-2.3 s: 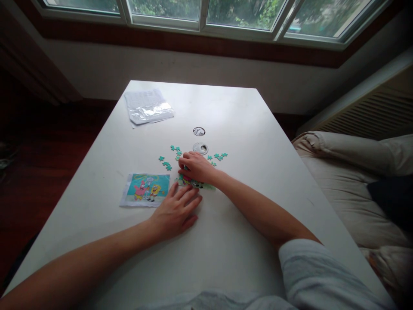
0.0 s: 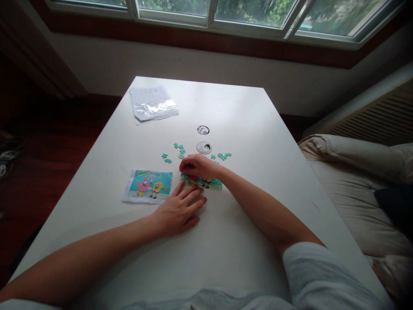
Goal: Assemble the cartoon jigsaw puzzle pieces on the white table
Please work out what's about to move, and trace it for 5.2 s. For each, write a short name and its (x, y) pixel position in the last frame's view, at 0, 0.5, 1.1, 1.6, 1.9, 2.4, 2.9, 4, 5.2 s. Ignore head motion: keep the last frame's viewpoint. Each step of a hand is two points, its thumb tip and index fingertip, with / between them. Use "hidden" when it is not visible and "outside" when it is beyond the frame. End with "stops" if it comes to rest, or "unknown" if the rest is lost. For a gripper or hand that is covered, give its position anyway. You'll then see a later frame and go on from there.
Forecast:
left hand: (198, 218)/(206, 202) (198, 218)/(206, 202) (198, 218)/(207, 202) (198, 218)/(206, 202) (197, 218)/(206, 202) (196, 213)/(204, 199) (194, 208)/(201, 193) stops
right hand: (185, 172)/(182, 173) (184, 173)/(182, 174) (183, 174)/(183, 173) (182, 174)/(188, 172) (184, 171)/(184, 172) (197, 147)/(195, 147) (184, 157)/(187, 161) (204, 138)/(208, 146) (193, 154)/(192, 154)

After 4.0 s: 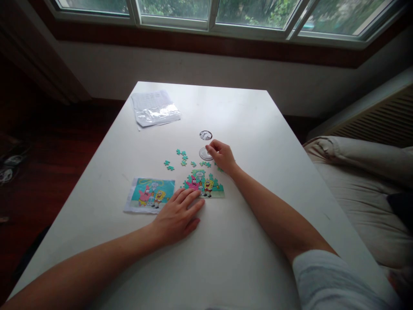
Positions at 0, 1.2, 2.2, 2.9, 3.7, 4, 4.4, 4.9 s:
right hand: (207, 146)/(211, 153) (196, 161)/(194, 161) (193, 161)/(192, 163) (190, 162)/(188, 161) (187, 159)/(185, 156) (188, 160)/(186, 157) (189, 165)/(188, 161) (191, 164)/(188, 160)

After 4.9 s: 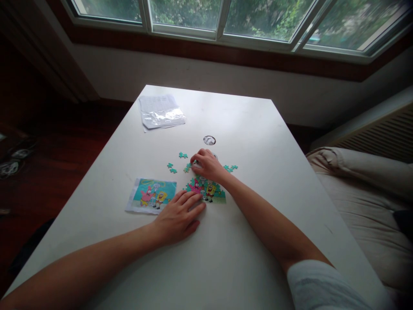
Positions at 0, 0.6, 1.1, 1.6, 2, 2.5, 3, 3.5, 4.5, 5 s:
teal jigsaw piece: (192, 164) (189, 164) (189, 163) (194, 160) (207, 169) (212, 171) (213, 170) (213, 171) (218, 177) (230, 189)
right hand: (194, 167)/(191, 163) (191, 169)/(187, 164) (191, 166)/(188, 163) (196, 161)/(195, 158) (208, 170)/(206, 167) (215, 171)/(212, 167) (216, 172)/(214, 168) (216, 171)/(215, 166) (222, 179)/(219, 179) (236, 187)/(237, 188)

